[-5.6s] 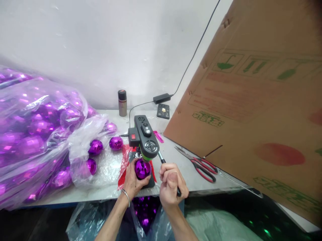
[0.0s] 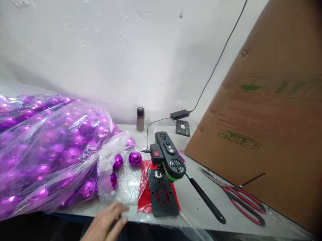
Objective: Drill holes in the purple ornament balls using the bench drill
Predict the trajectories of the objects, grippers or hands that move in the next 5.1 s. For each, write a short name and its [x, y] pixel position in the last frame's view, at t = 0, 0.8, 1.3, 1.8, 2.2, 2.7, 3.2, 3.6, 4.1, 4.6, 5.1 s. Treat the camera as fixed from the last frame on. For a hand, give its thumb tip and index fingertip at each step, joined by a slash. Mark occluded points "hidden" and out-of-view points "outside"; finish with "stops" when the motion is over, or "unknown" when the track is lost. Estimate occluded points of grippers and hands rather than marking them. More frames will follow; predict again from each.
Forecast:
purple faceted ornament ball: [135, 159] [140, 215] [153, 219] [149, 186] [157, 194] [156, 192] [148, 185] [158, 190] [160, 192] [164, 193] [165, 193]
black bench drill lever handle: [206, 199] [206, 199] [206, 199] [206, 199] [206, 199] [206, 199] [206, 199] [206, 199] [206, 199] [206, 207] [205, 207]

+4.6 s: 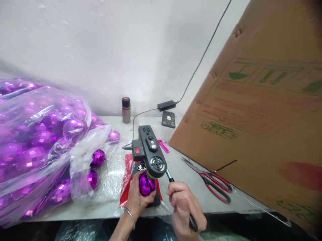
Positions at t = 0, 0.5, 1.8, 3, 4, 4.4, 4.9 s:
purple faceted ornament ball: [98, 158] [98, 158] [98, 158] [106, 154] [144, 184] [139, 181] [140, 181]
black bench drill lever handle: [183, 202] [182, 201] [174, 203] [179, 198] [185, 196] stops
left hand: [152, 189]/[143, 172] [152, 189]/[143, 172] [152, 189]/[144, 172] [111, 152]/[106, 149] [146, 192]/[139, 172] [142, 185]/[133, 170] [143, 186]/[134, 170]
right hand: [176, 196]/[168, 206] [177, 196]/[169, 209] [175, 199]/[167, 212] [177, 190]/[171, 209] [180, 184]/[171, 202] [178, 183]/[173, 203] [178, 184]/[174, 204]

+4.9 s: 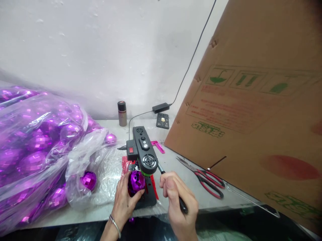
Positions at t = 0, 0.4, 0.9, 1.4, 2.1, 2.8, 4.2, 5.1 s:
purple faceted ornament ball: [137, 181] [140, 181] [133, 180] [138, 184] [143, 185] stops
black bench drill lever handle: [174, 189] [175, 189] [174, 188] [175, 188] [176, 189] [173, 196] [172, 195] [164, 198]
left hand: [140, 187]/[131, 171] [142, 187]/[133, 172] [135, 186]/[129, 168] [138, 193]/[134, 172] [150, 193]/[140, 173] stops
right hand: [168, 179]/[164, 197] [169, 179]/[164, 197] [170, 175]/[164, 196] [170, 176]/[164, 198] [170, 175]/[165, 198] [170, 189]/[162, 204] [170, 191]/[163, 204] [166, 196]/[158, 206]

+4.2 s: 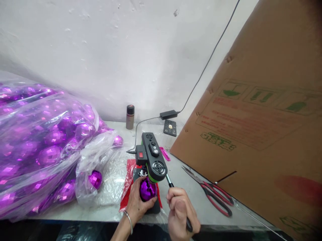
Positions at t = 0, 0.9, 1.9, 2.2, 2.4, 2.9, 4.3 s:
purple faceted ornament ball: [95, 179] [95, 179] [95, 178] [106, 173] [118, 177] [134, 183] [148, 190]
black bench drill lever handle: [180, 204] [171, 206] [180, 202] [180, 201] [183, 197] [184, 194] [181, 203]
left hand: [152, 197]/[145, 178] [153, 198]/[145, 177] [96, 182]/[95, 169] [106, 172]/[102, 161] [113, 170]/[117, 169] [133, 182]/[126, 175] [152, 199]/[143, 178]
right hand: [177, 199]/[169, 212] [173, 204]/[163, 213] [178, 191]/[171, 211] [179, 190]/[172, 210] [180, 184]/[172, 205] [182, 179]/[175, 203] [177, 197]/[169, 211]

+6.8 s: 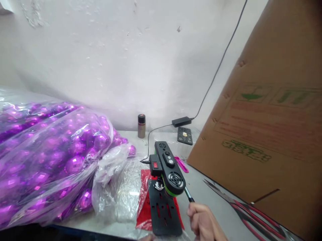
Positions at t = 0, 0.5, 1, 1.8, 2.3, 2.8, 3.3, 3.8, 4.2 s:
purple faceted ornament ball: [131, 151] [132, 166] [135, 191] [159, 204] [144, 203] [145, 206] [147, 215] [148, 224] [145, 208]
black bench drill lever handle: hidden hidden [203, 222] [209, 218] [209, 220] stops

